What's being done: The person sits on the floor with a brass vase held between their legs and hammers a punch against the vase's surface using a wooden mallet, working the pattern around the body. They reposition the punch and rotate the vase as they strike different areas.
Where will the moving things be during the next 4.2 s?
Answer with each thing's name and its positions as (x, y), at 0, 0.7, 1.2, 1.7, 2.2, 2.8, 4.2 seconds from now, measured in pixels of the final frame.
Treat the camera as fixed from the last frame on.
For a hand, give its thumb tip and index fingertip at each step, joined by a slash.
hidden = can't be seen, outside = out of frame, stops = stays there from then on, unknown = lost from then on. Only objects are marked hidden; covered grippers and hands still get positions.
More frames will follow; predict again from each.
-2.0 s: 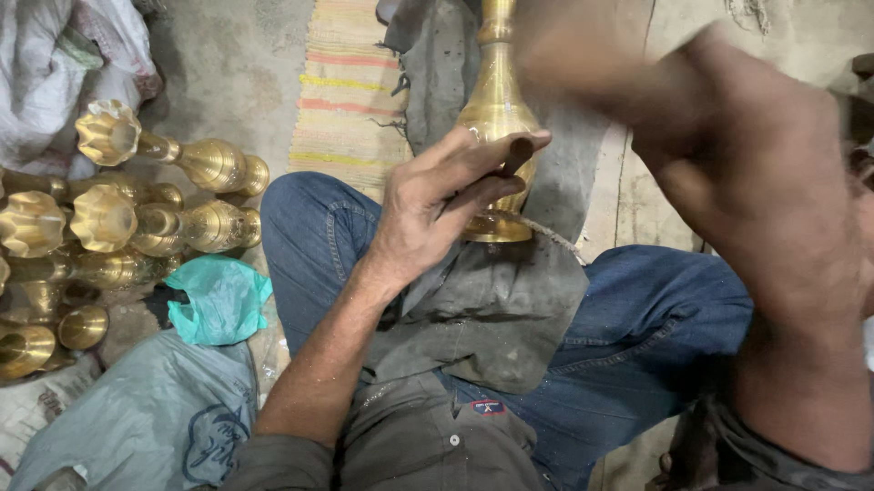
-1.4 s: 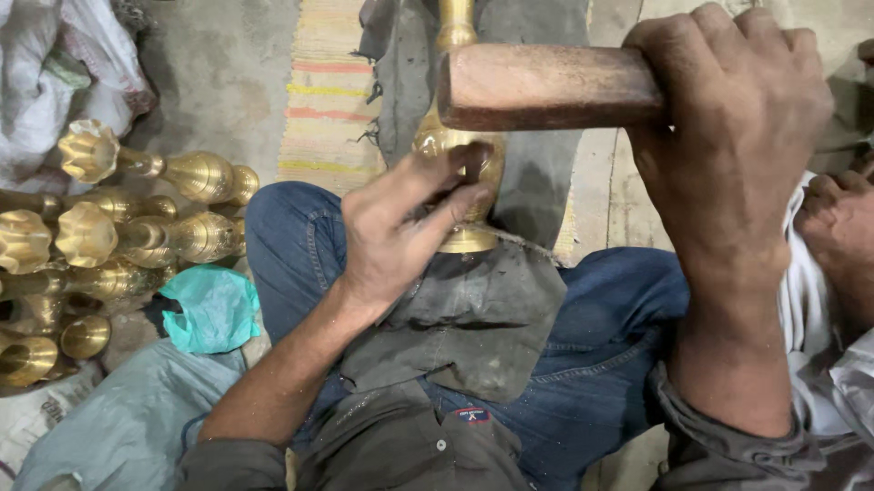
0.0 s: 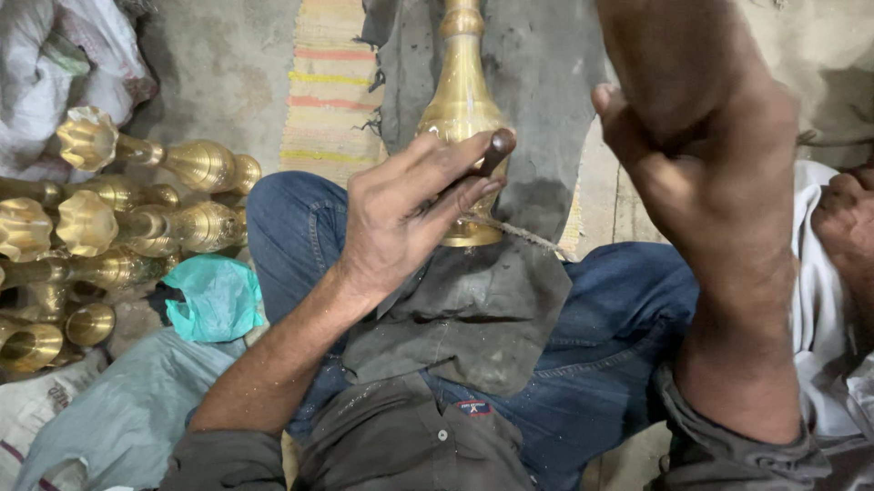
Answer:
engraved brass vase: (462, 106) (462, 106) (462, 106) (462, 106) (462, 106) (461, 128) (463, 103)
wooden block mallet: (676, 68) (562, 116) (576, 115) (575, 95) (589, 115) (499, 66) (712, 51)
dark metal punch: (492, 157) hidden hidden (488, 171) (443, 118) (390, 53) (504, 162)
left hand: (485, 187)/(484, 136) (487, 196)/(489, 151) (481, 198)/(491, 153) (483, 200)/(495, 153) (477, 205)/(490, 163) (399, 67)/(388, 23) (499, 197)/(509, 137)
right hand: (624, 117)/(638, 102) (602, 95)/(635, 85) (587, 103)/(622, 77) (606, 113)/(631, 94) (590, 121)/(636, 108) (484, 164)/(517, 82) (606, 90)/(636, 90)

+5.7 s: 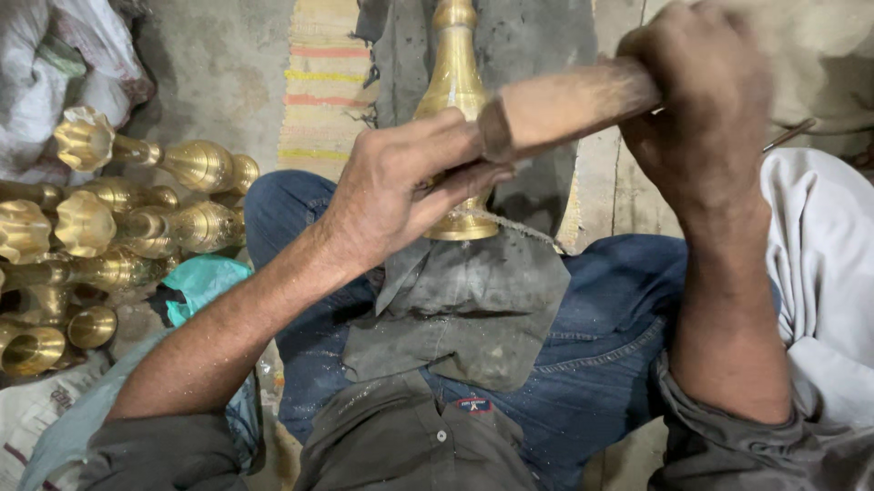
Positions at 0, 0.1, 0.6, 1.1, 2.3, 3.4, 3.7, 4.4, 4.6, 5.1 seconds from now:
engraved brass vase: (455, 95) (455, 95) (455, 95) (455, 95) (455, 95) (441, 90) (455, 87) (454, 70) stops
wooden block mallet: (580, 104) (668, 55) (619, 79) (622, 91) (592, 120) (488, 78) (512, 71) (566, 11) (557, 24) (536, 38)
dark metal punch: hidden (505, 150) (507, 151) (505, 154) hidden (395, 134) (421, 135) (472, 108) (458, 106) (464, 119)
left hand: (500, 183)/(509, 130) (498, 184)/(510, 128) (500, 184)/(514, 128) (501, 183)/(515, 135) (496, 187)/(510, 145) (396, 151)/(393, 125) (425, 151)/(412, 113) (488, 141)/(463, 88) (480, 134)/(452, 84) (481, 134)/(453, 116)
right hand: (630, 63)/(649, 54) (631, 48)/(654, 49) (619, 64)/(640, 56) (631, 58)/(662, 52) (601, 62)/(642, 58) (465, 179)/(510, 74) (492, 173)/(512, 67) (589, 77)/outside (598, 56)/outside (691, 14)/outside

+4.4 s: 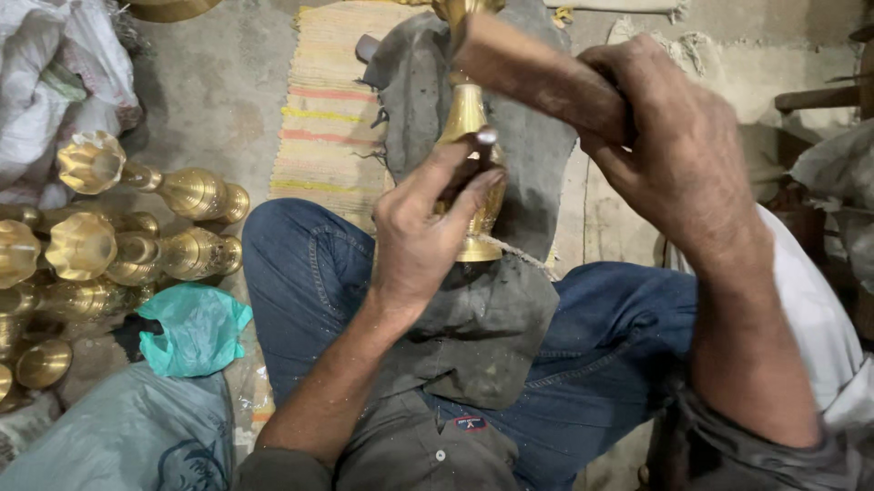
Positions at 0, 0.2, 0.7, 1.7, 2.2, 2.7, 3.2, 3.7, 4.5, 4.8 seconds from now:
wooden block mallet: (560, 85) (555, 94) (542, 103) (591, 55) (580, 106) (579, 97) (608, 61) (585, 80) (611, 56) (574, 90)
left hand: (495, 179)/(478, 136) (486, 174)/(466, 133) (488, 174)/(466, 158) (490, 174)/(470, 142) (494, 167)/(474, 149) (493, 170)/(478, 137) (494, 175)/(483, 126) (497, 175)/(487, 122) (498, 177)/(485, 129) (498, 179)/(495, 133)
right hand: (576, 133)/(597, 68) (585, 119)/(591, 64) (655, 96)/(655, 79) (629, 101)/(653, 77) (631, 90)/(644, 48) (634, 109)/(654, 70) (627, 111)/(647, 51) (632, 107)/(647, 70) (608, 112)/(643, 75) (616, 120)/(651, 101)

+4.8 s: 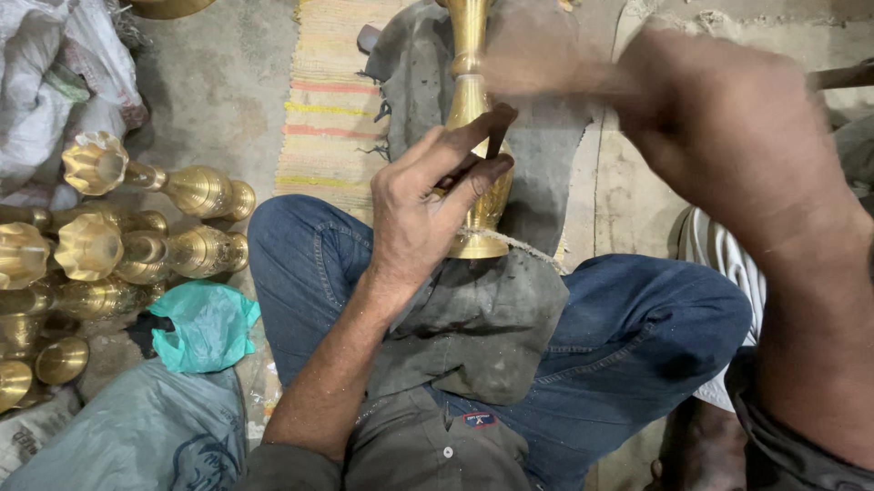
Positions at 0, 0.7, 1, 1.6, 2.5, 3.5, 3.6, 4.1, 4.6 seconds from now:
wooden block mallet: (580, 75) (580, 84) (603, 63) (584, 106) (591, 103) (673, 86) (588, 129) (635, 119) (640, 98)
dark metal punch: (494, 142) (497, 145) (500, 143) (497, 156) (532, 156) stops
left hand: (501, 171)/(497, 124) (499, 174)/(494, 126) (503, 175)/(499, 126) (499, 176)/(494, 135) (528, 189)/(532, 143) (528, 187)/(534, 142) (530, 187)/(537, 142) stops
right hand: (625, 106)/(662, 84) (624, 109)/(655, 92) (612, 108)/(656, 102) (621, 111)/(648, 92) (593, 137)/(611, 93) (596, 125)/(612, 123) (599, 130)/(617, 122) (588, 133)/(609, 129) (585, 133)/(604, 130)

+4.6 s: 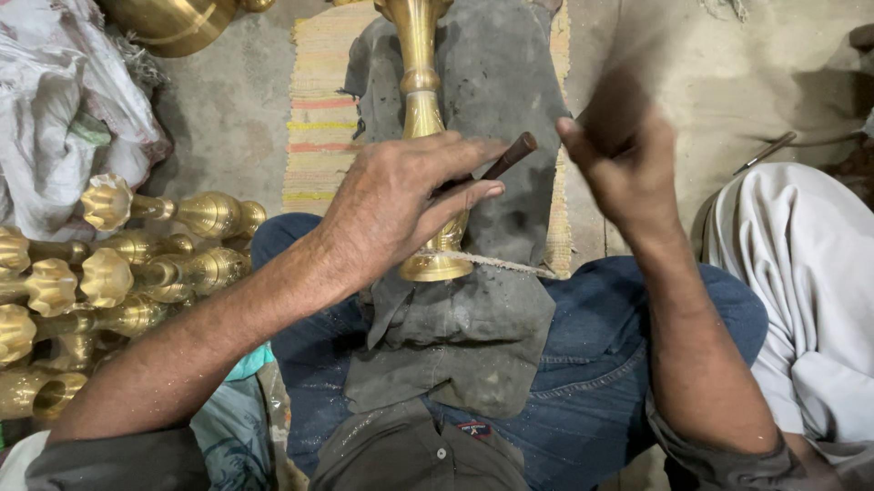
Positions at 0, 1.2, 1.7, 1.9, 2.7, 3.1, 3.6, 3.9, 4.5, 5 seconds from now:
engraved brass vase: (423, 124) (423, 124) (423, 124) (423, 124) (423, 124) (423, 124) (423, 124) (410, 160) (407, 138) (407, 138)
wooden block mallet: (625, 89) (641, 82) (587, 123) (572, 138) (578, 143) (579, 150) (605, 124) (460, 143) (518, 77) outside
dark metal punch: (497, 166) (499, 171) (501, 174) (497, 176) (495, 183) (496, 185) (465, 129) (337, 83) (370, 123) (393, 137)
left hand: (493, 199)/(503, 147) (490, 205)/(503, 155) (492, 208)/(507, 158) (491, 208)/(508, 160) (486, 209)/(504, 167) (486, 212)/(510, 166) (456, 162)/(463, 123) (358, 91)/(342, 48) (400, 139)/(389, 110) (422, 150)/(402, 139)
right hand: (570, 131)/(588, 127) (569, 127)/(588, 129) (572, 123)/(598, 130) (573, 119)/(599, 128) (577, 117)/(601, 115) (578, 117)/(613, 101) (561, 126)/(591, 104) (456, 215)/(478, 134) (501, 152)/(529, 106) outside

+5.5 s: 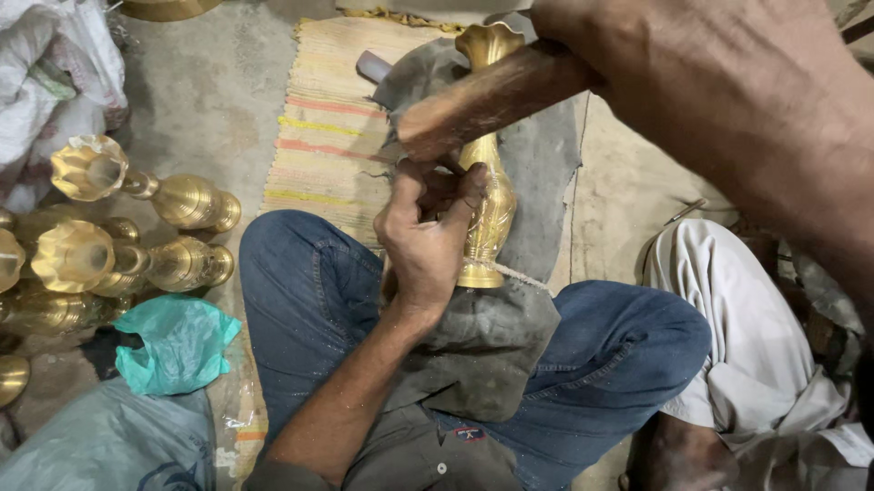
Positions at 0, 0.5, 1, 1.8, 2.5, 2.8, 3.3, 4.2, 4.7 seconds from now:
wooden block mallet: (508, 93) (569, 50) (607, 54) (668, 99) (677, 200) (617, 229) (663, 206) (671, 185) (597, 126)
dark metal punch: (451, 166) (480, 129) (504, 128) (531, 153) (553, 182) (556, 200) (523, 148) (539, 178) (505, 137)
left hand: (483, 173)/(450, 160) (493, 163)/(479, 135) (512, 160)/(504, 118) (524, 185)/(531, 137) (540, 210)/(562, 169) (539, 221)/(571, 189) (520, 173)/(536, 134) (520, 203)/(553, 171) (507, 165)/(502, 116)
right hand: (589, 53)/(589, 27) (631, 74)/(648, 51) (637, 120)/(647, 79) (634, 148)/(661, 120) (619, 213)/(643, 211) (611, 237)/(631, 233) (610, 218)/(640, 210) (628, 205)/(658, 191) (613, 156)/(632, 123)

